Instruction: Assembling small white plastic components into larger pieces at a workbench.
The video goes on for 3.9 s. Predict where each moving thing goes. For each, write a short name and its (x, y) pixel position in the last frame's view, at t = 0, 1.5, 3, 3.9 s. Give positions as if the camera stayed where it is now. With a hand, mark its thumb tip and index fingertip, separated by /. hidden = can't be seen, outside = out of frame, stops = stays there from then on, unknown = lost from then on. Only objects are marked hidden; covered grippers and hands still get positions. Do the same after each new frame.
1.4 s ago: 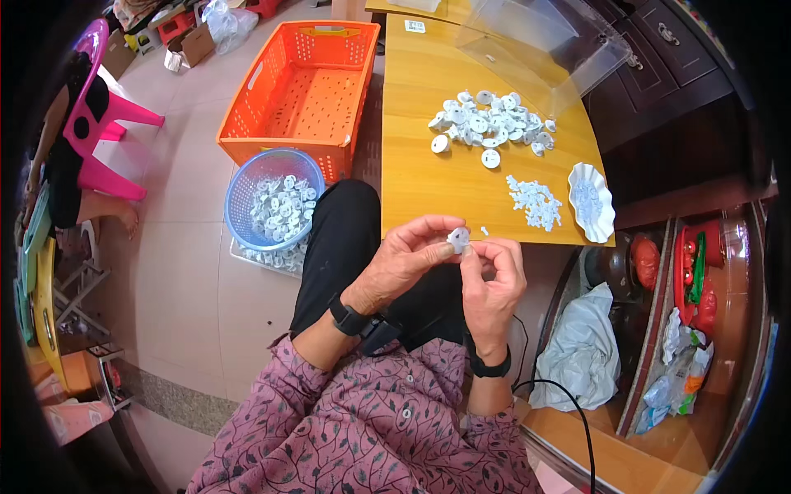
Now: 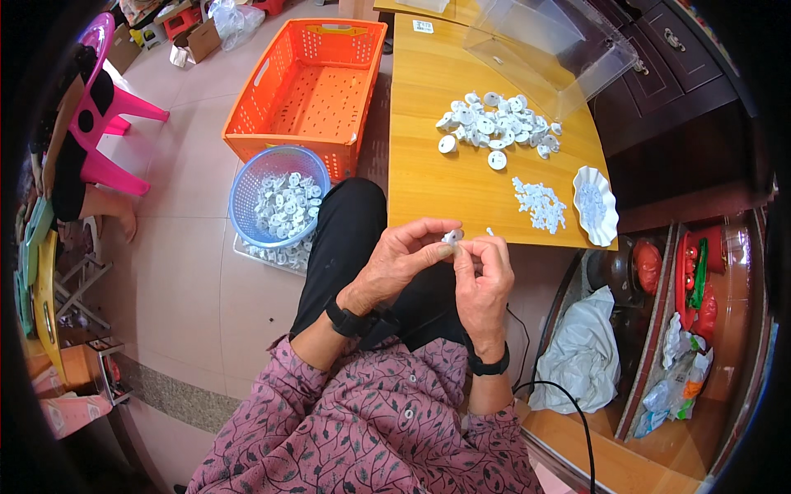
white round plastic cap: (452, 238) (445, 249) (433, 242) (416, 237)
left hand: (447, 248)/(458, 227) (439, 250)/(451, 234) (421, 242)/(437, 224) (405, 233)/(418, 220)
right hand: (461, 249)/(467, 250) (476, 264)/(480, 254) (451, 287)/(460, 274) (501, 235)/(505, 224)

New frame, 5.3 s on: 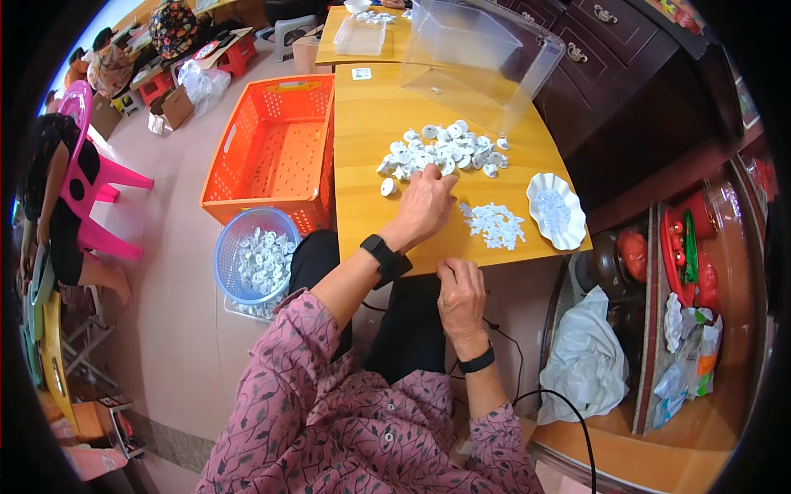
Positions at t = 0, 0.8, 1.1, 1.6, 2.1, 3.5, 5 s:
white round plastic cap: hidden (424, 244) (423, 260) (422, 269) (422, 270) (418, 272) (403, 278)
left hand: (449, 196)/(454, 181) (427, 246)/(423, 238) (420, 261)/(427, 248) unknown
right hand: (445, 277)/(444, 263) (445, 280)/(447, 272) (445, 276)/(448, 271) (438, 276)/(438, 272) (436, 276)/(439, 274) (427, 278)/(432, 278) (416, 284)/(421, 283)

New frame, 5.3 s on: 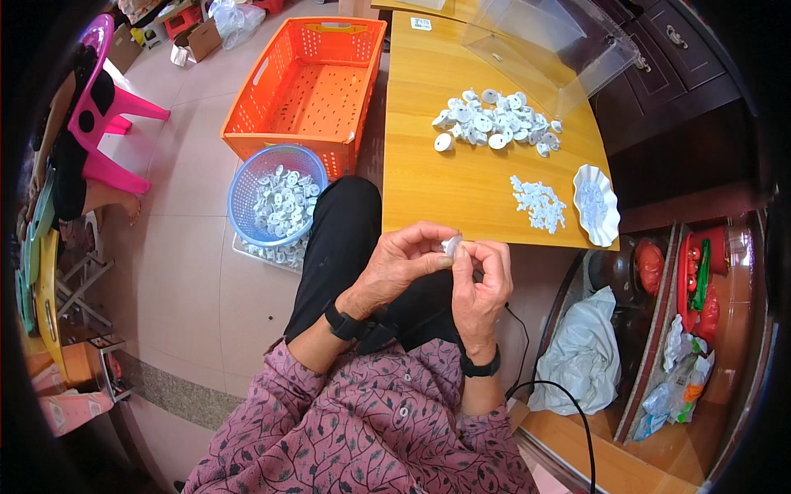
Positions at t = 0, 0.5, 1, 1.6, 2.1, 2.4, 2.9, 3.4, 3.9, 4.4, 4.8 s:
white round plastic cap: (451, 246) (451, 245) (447, 246) (446, 245) (442, 240) (440, 242) (432, 241) (442, 235) (448, 244) (455, 251) (452, 250)
left hand: (446, 259)/(454, 236) (444, 257)/(453, 236) (443, 256)/(451, 236) (442, 256)/(451, 237) (438, 245)/(447, 231) (428, 236)/(439, 225) (422, 232)/(437, 223) (428, 233)/(444, 216) (441, 254)/(450, 232) (447, 262)/(455, 239) (443, 254)/(453, 235)
right hand: (462, 250)/(467, 251) (460, 251)/(463, 248) (458, 251)/(463, 250) (456, 254)/(459, 250) (450, 255)/(451, 245) (451, 260)/(453, 251) (448, 258)/(450, 250) (457, 253)/(461, 245) (456, 254)/(462, 251) stops

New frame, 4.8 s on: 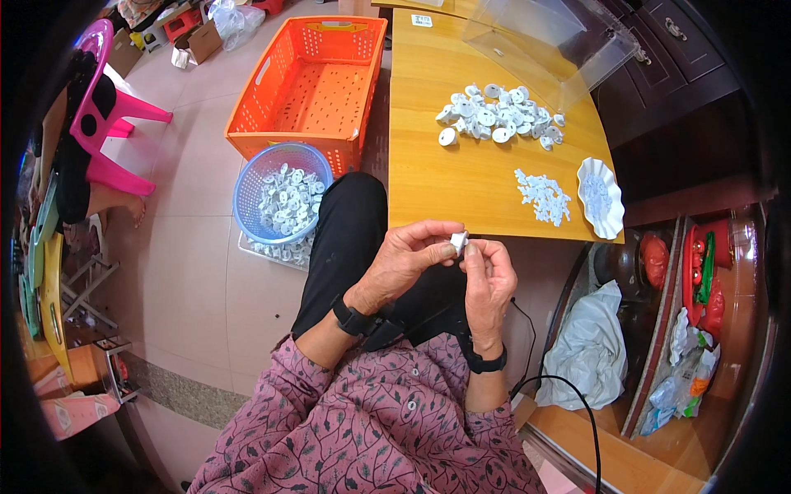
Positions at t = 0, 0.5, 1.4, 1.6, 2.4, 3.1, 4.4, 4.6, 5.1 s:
white round plastic cap: (459, 243) (456, 242) (455, 243) (456, 242) (455, 246) (456, 244) (420, 179) (420, 173) (398, 139)
left hand: (450, 248)/(459, 229) (447, 247)/(458, 231) (441, 242)/(456, 228) (441, 242)/(455, 228) (448, 252)/(458, 234) (450, 255)/(459, 234) (403, 174)/(420, 170) (399, 171)/(421, 162) (393, 140)/(398, 129)
right hand: (471, 247)/(469, 250) (465, 247)/(470, 249) (465, 246)/(463, 249) (465, 245)/(462, 249) (466, 249)/(461, 252) (465, 248)/(459, 253) (429, 274)/(432, 274) (423, 274)/(426, 273) (425, 281)/(427, 278)

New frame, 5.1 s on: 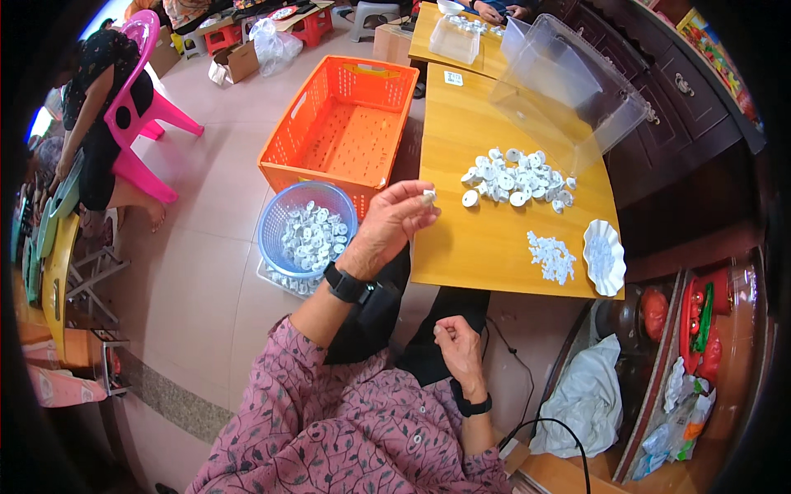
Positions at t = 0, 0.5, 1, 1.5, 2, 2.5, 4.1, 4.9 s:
white round plastic cap: (471, 198) (471, 198) (471, 198) (471, 205) (464, 223) (467, 225) (472, 236) (498, 264)
left hand: (425, 198)/(430, 187) (319, 204)/(314, 207) (454, 208)/(450, 193) (468, 212)/(473, 197) (460, 231)/(461, 214) (456, 233)/(461, 220) (462, 239)/(462, 233) (483, 262)/(492, 251)
right hand: (438, 328)/(440, 326) (449, 324)/(451, 323) (542, 273)/(545, 261) (535, 281)/(532, 267) (537, 286)/(536, 274) (531, 291)/(532, 277) (529, 281)/(527, 275) (518, 283)/(516, 280)

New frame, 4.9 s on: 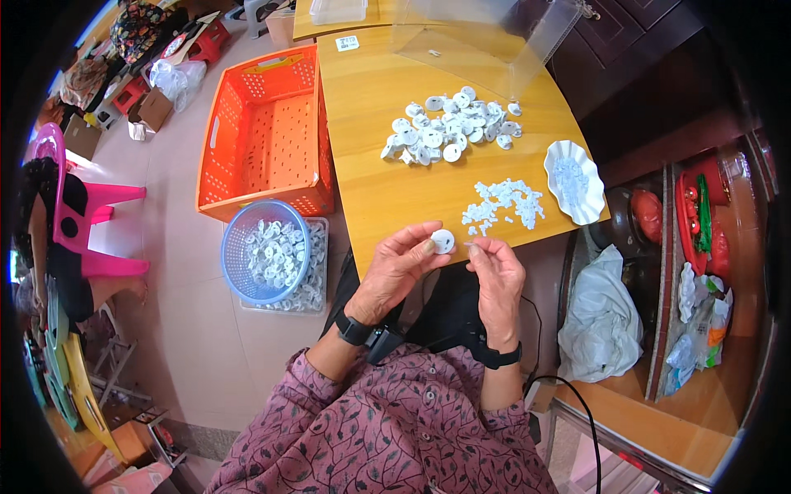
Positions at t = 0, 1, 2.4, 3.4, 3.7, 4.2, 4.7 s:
white round plastic cap: (442, 241) (451, 251) (449, 253) (446, 257) (443, 257) (442, 257) (437, 263)
left hand: (427, 242)/(436, 223) (443, 265)/(446, 237) (441, 268)/(443, 241) (438, 270)/(441, 245) (430, 265)/(434, 245) (433, 273)/(431, 243) (434, 281)/(429, 258)
right hand: (475, 249)/(473, 245) (467, 256)/(473, 255) (464, 259)/(472, 257) (455, 268)/(463, 263) (456, 270)/(463, 267) (449, 271)/(458, 269) (445, 274)/(453, 272)

